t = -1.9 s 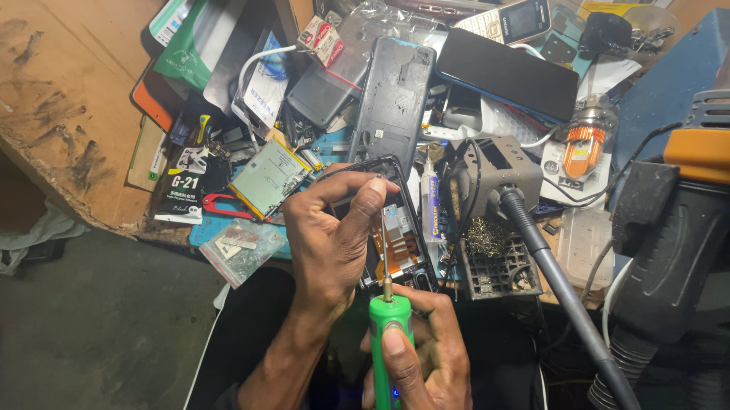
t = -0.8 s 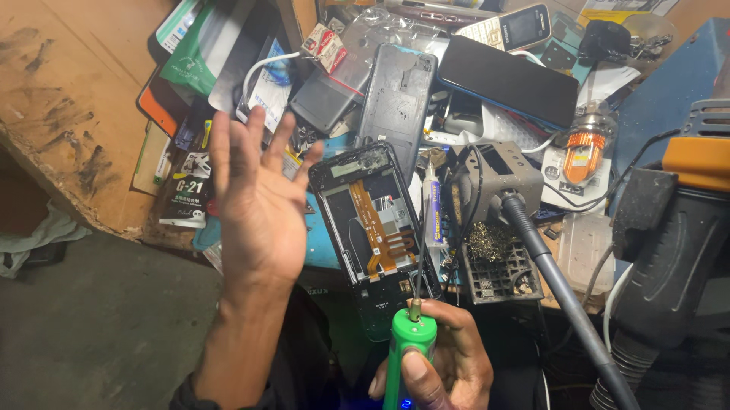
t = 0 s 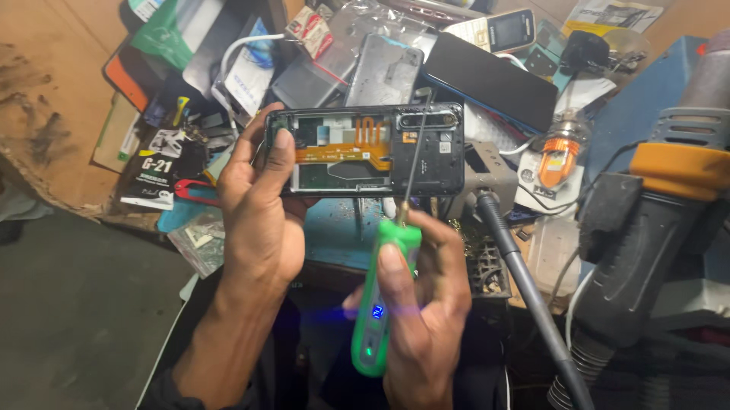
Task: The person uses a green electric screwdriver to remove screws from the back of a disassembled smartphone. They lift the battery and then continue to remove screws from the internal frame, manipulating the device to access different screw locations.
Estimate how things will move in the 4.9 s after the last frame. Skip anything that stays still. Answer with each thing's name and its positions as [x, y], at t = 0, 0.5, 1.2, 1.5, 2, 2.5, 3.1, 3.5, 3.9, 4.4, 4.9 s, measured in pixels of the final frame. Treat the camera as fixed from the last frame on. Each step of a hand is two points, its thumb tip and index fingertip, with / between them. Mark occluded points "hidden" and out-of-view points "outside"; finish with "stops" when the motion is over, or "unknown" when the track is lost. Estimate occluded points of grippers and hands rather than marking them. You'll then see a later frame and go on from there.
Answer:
disassembled smartphone frame with orange flex cable: [365, 150] [330, 136] [333, 164] [337, 163] [335, 166] [333, 169] [332, 167] [332, 169] [332, 169] [334, 172] [341, 215]
green electric screwdriver: [386, 285] [363, 285] [364, 316] [377, 329] [378, 329] [373, 333] [373, 332] [373, 333] [373, 334] [372, 335] [406, 348]
left hand: [286, 140]/[280, 114] [238, 134]/[255, 103] [255, 149]/[272, 126] [255, 147]/[273, 124] [256, 153]/[265, 124] [255, 158]/[266, 127] [255, 156]/[265, 127] [254, 159]/[267, 128] [255, 158]/[268, 127] [258, 158]/[269, 127] [274, 167]/[281, 140]
right hand: [389, 251]/[403, 215] [353, 265]/[373, 220] [360, 302]/[365, 272] [370, 322]/[378, 292] [370, 315]/[376, 285] [366, 316]/[372, 283] [364, 318]/[373, 283] [364, 317]/[373, 287] [360, 318]/[369, 289] [360, 324]/[371, 290] [406, 340]/[427, 294]

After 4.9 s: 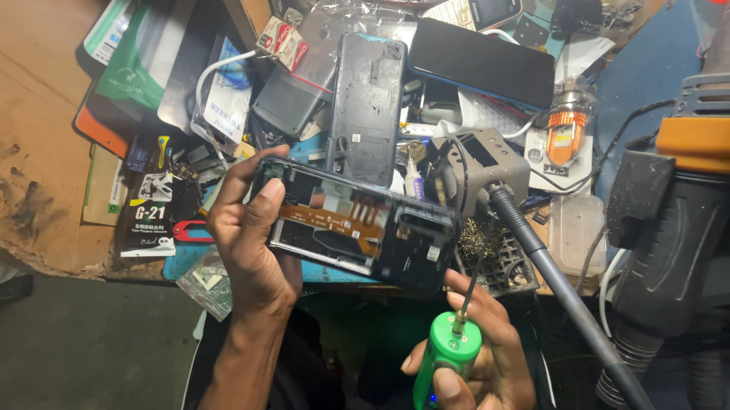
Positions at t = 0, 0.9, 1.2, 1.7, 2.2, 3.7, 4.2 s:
disassembled smartphone frame with orange flex cable: [354, 225] [360, 203] [401, 257] [470, 272] [314, 165] [338, 185] [337, 185]
green electric screwdriver: [445, 362] [410, 376] [399, 378] [408, 367] [394, 352] [383, 356] [383, 358]
left hand: [275, 187]/[278, 155] [310, 195]/[385, 164] [367, 240]/[398, 198] [342, 271]/[411, 226] [228, 179]/[250, 147] [244, 180]/[287, 158] [245, 181]/[287, 158]
right hand: [445, 355]/[459, 299] [403, 394]/[402, 332] [393, 399]/[391, 327] [408, 384]/[408, 309] [387, 352]/[382, 294] [366, 347]/[368, 304] [362, 353]/[364, 304]

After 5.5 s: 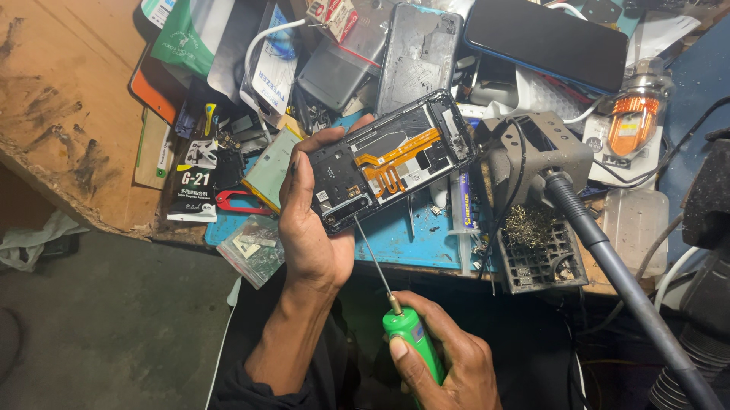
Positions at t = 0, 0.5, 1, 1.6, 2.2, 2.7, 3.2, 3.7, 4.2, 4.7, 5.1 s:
green electric screwdriver: [413, 345] [414, 343] [411, 346] [412, 346] [414, 347] [412, 347] [412, 347] [423, 339] [423, 340] [424, 339] [432, 339]
right hand: [394, 338]/[397, 291] [397, 335]/[399, 289] [392, 343]/[392, 295] [392, 343]/[392, 295] [394, 344]/[393, 296] [392, 345]/[392, 297] [393, 343]/[394, 296] [404, 329]/[407, 287] [400, 327]/[409, 287] [405, 329]/[409, 287] [415, 322]/[424, 284]

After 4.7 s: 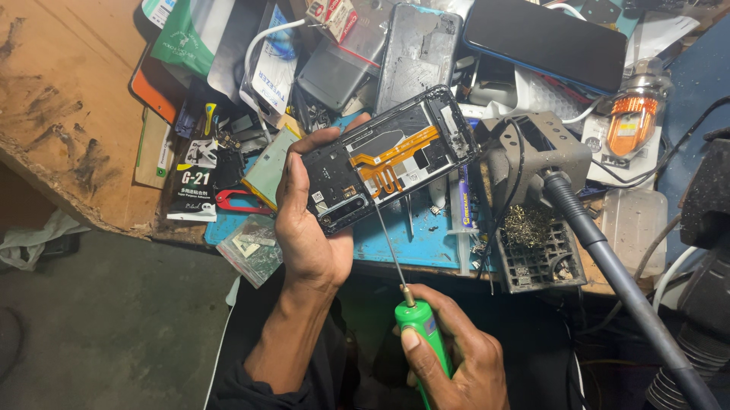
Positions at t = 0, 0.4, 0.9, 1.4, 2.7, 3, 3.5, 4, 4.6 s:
disassembled smartphone frame with orange flex cable: [384, 159] [386, 159] [384, 157] [385, 158] [382, 158] [382, 157] [385, 162] [387, 163] [389, 175]
green electric screwdriver: [423, 339] [432, 339] [424, 341] [423, 342] [437, 338] [436, 339] [455, 337] [464, 336] [480, 347]
right hand: [405, 329]/[408, 287] [415, 322]/[424, 284] [404, 332]/[408, 287] [404, 330]/[409, 286] [421, 320]/[427, 280] [418, 321]/[426, 279] [445, 320]/[452, 271] [457, 321]/[468, 274] [487, 344]/[502, 288]

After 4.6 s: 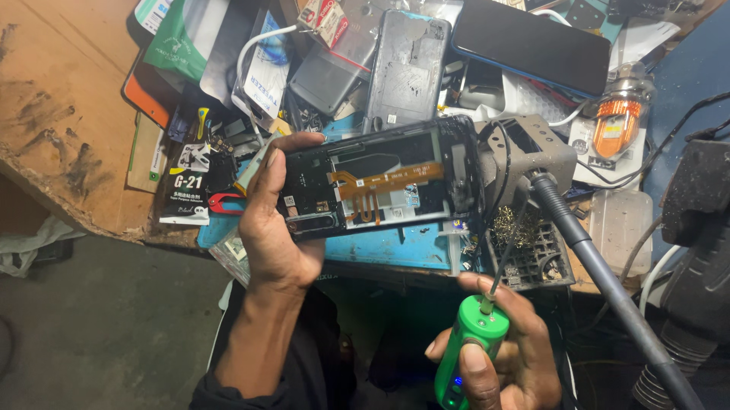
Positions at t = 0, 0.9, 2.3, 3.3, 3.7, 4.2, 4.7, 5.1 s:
disassembled smartphone frame with orange flex cable: [380, 179] [395, 185] [328, 169] stops
green electric screwdriver: [470, 346] [430, 357] [423, 374] [420, 377] [414, 379] stops
left hand: [273, 155]/[309, 139] [315, 189]/[422, 149] [255, 150]/[352, 138] [258, 149]/[362, 142] [261, 148]/[367, 145] [263, 150]/[367, 147] [265, 152]/[362, 139] [268, 152]/[366, 149]
right hand: [476, 343]/[492, 289] [459, 346]/[424, 276] [410, 372]/[407, 324] [403, 375]/[400, 328] [393, 378]/[395, 333] [392, 377]/[394, 332] [393, 378]/[392, 331] [394, 372]/[394, 324]

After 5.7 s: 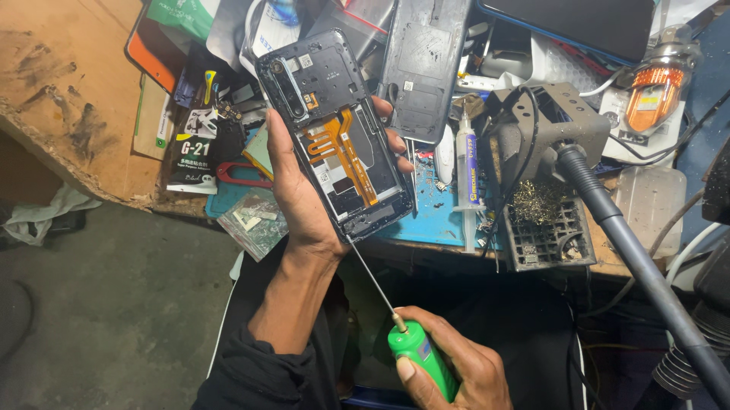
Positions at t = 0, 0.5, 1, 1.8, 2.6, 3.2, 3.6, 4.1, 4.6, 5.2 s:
green electric screwdriver: [422, 356] [428, 357] [429, 358] [430, 359] [429, 357] [428, 355] [420, 345] [385, 317] [385, 314] [390, 311]
left hand: [261, 116]/[363, 102] [260, 118]/[359, 103] [256, 117]/[357, 101] [252, 119]/[353, 102] [255, 117]/[355, 104] [256, 118]/[358, 104] [261, 116]/[358, 94] [266, 114]/[378, 113] [269, 113]/[382, 117] [276, 114]/[383, 117]
right hand: [403, 359]/[405, 317] [407, 357]/[411, 314] [408, 360]/[412, 317] [408, 361]/[412, 318] [407, 359]/[411, 316] [409, 357]/[411, 316] [404, 356]/[403, 297] [363, 331]/[368, 235] [361, 327]/[372, 240] [365, 322]/[366, 243]

